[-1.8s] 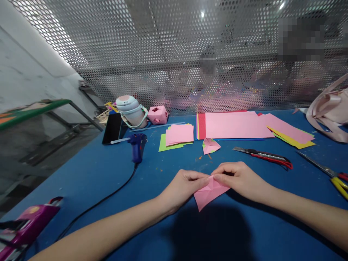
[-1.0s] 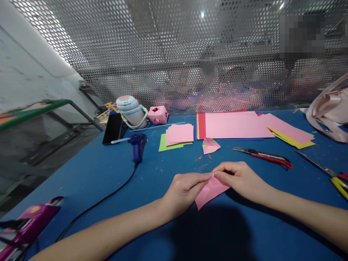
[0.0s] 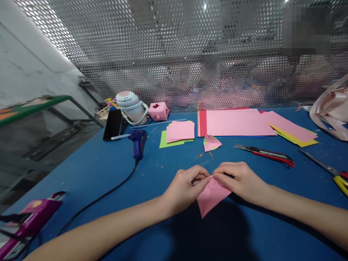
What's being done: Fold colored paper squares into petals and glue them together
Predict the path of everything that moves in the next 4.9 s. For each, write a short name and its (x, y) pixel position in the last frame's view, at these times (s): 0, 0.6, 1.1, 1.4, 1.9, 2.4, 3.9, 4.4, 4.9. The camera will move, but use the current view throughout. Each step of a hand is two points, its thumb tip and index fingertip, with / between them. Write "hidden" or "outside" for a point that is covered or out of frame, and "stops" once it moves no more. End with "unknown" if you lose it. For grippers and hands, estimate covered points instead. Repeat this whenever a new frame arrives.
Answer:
pink origami paper: (211, 194) (213, 195) (215, 187) (213, 195) (214, 181) (212, 181) (215, 191) (216, 192) (216, 194)
left hand: (210, 179)/(210, 181) (209, 176)/(212, 177) (206, 180)/(219, 178) (210, 181)/(212, 186) (208, 175)/(200, 179) (205, 175)/(199, 178) (210, 180)/(212, 181) (210, 181)/(215, 185) (211, 180)/(218, 186)
right hand: (216, 175)/(212, 181) (217, 177)/(215, 185) (219, 173)/(216, 181) (215, 178)/(214, 185) (218, 168)/(217, 167) (216, 167)/(217, 166) (214, 176)/(213, 180) (213, 178)/(214, 181) (213, 178)/(217, 184)

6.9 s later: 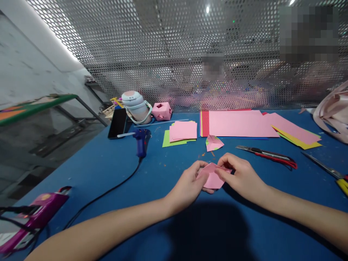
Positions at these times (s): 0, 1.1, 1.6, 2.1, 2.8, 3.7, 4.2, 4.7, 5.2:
pink origami paper: (213, 176) (211, 180) (208, 181) (208, 181) (208, 181) (212, 185) (213, 189) (208, 181) (206, 176)
left hand: (212, 173)/(213, 171) (210, 173)/(213, 178) (206, 175)/(210, 180) (206, 176)/(213, 179) (212, 173)/(215, 180) (213, 176)/(206, 187) (212, 179)/(211, 191) (210, 173)/(217, 175) (207, 168)/(212, 169)
right hand: (219, 168)/(219, 171) (219, 175)/(217, 177) (220, 178)/(213, 183) (220, 178)/(212, 182) (218, 183)/(212, 184) (213, 173)/(213, 179) (212, 176)/(209, 180) (213, 175)/(216, 179) (213, 174)/(216, 176)

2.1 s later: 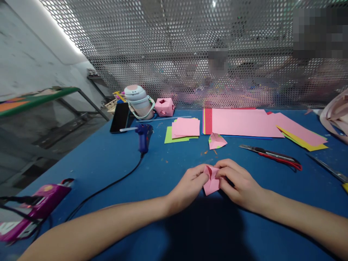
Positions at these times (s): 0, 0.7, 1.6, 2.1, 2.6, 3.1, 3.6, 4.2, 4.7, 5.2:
pink origami paper: (211, 179) (211, 179) (214, 184) (215, 188) (211, 179) (209, 174) (214, 177) (215, 181) stops
left hand: (209, 175)/(216, 178) (215, 172)/(218, 178) (216, 174)/(208, 186) (214, 177)/(213, 189) (213, 171)/(219, 174) (210, 166)/(215, 167) (212, 165)/(220, 167) (214, 166)/(222, 175) (215, 168)/(222, 173) (214, 169)/(216, 181)
right hand: (223, 177)/(215, 180) (221, 182)/(215, 182) (217, 171)/(216, 178) (216, 175)/(211, 179) (216, 173)/(219, 178) (216, 173)/(219, 174) (219, 165)/(217, 169) (219, 167)/(216, 172) stops

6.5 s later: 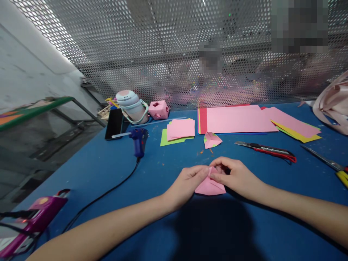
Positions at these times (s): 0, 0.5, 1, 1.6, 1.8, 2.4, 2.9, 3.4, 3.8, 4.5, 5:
pink origami paper: (210, 183) (210, 184) (209, 181) (210, 182) (211, 183) (211, 184) (210, 186) (210, 187) stops
left hand: (211, 169)/(220, 173) (212, 170)/(220, 173) (207, 166)/(205, 182) (210, 167)/(206, 185) (211, 168)/(207, 186) (210, 170)/(211, 174) (210, 171)/(212, 178) (211, 173)/(212, 179) stops
right hand: (211, 175)/(210, 172) (212, 172)/(210, 172) (215, 168)/(210, 170) (214, 169)/(211, 173) (214, 168)/(211, 173) (215, 167)/(212, 174) (213, 170)/(215, 176) (212, 172)/(214, 177) (215, 174)/(216, 180) (213, 175)/(213, 179) (215, 174)/(213, 178)

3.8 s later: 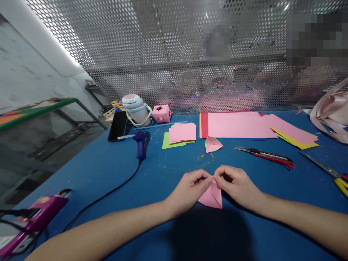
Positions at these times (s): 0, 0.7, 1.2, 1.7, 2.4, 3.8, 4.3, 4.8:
left hand: (213, 178)/(213, 186) (214, 179)/(213, 185) (210, 176)/(213, 185) (213, 180)/(213, 187) (210, 178)/(214, 181) (212, 179)/(214, 175) (212, 182)/(217, 178) (209, 180)/(216, 179)

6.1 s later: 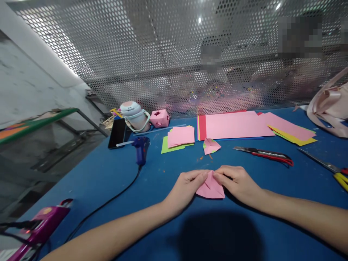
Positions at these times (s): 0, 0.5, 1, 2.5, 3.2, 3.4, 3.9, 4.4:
pink origami paper: (210, 186) (213, 190) (212, 190) (198, 158) stops
left hand: (209, 173)/(217, 175) (211, 179)/(213, 187) (209, 181)/(207, 185) (171, 141)/(174, 141) (168, 144)/(171, 138) (168, 145)/(171, 139) (170, 141)/(174, 136) (168, 143)/(173, 137)
right hand: (215, 174)/(216, 185) (216, 177)/(213, 185) (213, 179)/(212, 184) (194, 138)/(193, 137) (190, 140)/(190, 135) stops

